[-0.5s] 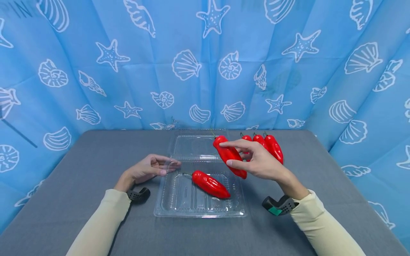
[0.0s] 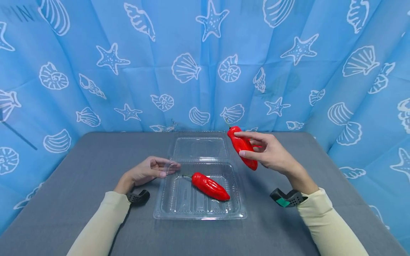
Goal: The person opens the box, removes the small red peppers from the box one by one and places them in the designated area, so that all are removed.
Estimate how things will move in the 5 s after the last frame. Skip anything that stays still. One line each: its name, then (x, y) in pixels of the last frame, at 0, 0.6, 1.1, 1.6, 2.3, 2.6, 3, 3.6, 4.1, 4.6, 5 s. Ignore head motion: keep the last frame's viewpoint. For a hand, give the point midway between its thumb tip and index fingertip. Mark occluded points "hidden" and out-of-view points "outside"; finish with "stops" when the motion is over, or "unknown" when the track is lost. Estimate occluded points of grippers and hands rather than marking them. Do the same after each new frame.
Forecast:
red pepper with short stem: (242, 147) (264, 134) (277, 134) (285, 134) (289, 141) (289, 145) (287, 148) (285, 150) stops
right hand: (242, 144) (263, 131) (276, 127) (285, 128) (290, 135) (290, 138) (288, 141) (286, 143) (285, 144) (286, 142) (288, 139)

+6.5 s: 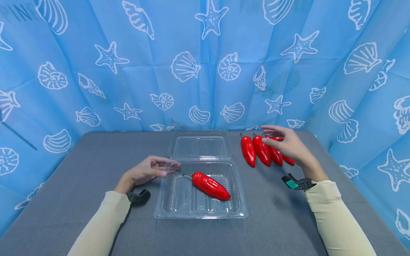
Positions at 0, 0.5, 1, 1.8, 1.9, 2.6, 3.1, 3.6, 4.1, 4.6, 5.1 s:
right hand: (266, 134) (260, 136) (250, 142) (236, 152) (234, 154) (222, 164) (216, 172) (211, 177) (209, 182) (206, 191) (206, 195)

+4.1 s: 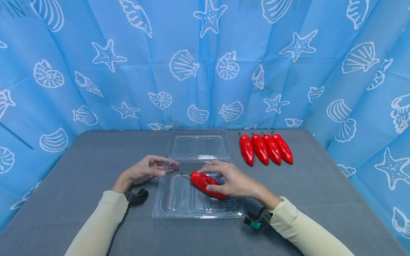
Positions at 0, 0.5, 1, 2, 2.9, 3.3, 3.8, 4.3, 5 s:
red pepper with long curved stem: (208, 184) (208, 184) (207, 188) (206, 185) (210, 174) (216, 166) (225, 156) (233, 149) (251, 135)
right hand: (207, 181) (205, 190) (204, 195) (204, 192) (210, 178) (216, 170) (226, 159) (235, 150) (252, 137)

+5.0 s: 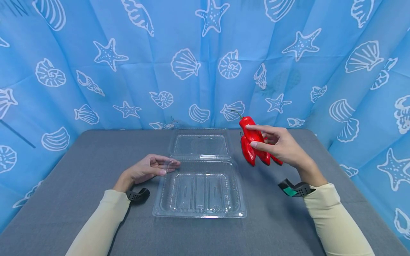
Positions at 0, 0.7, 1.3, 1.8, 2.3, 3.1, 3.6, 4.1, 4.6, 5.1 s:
red pepper with long curved stem: (253, 135) (271, 129) (284, 132) (294, 136) (297, 140) (295, 146) stops
right hand: (254, 137) (272, 128) (285, 127) (295, 130) (298, 134) (296, 141) stops

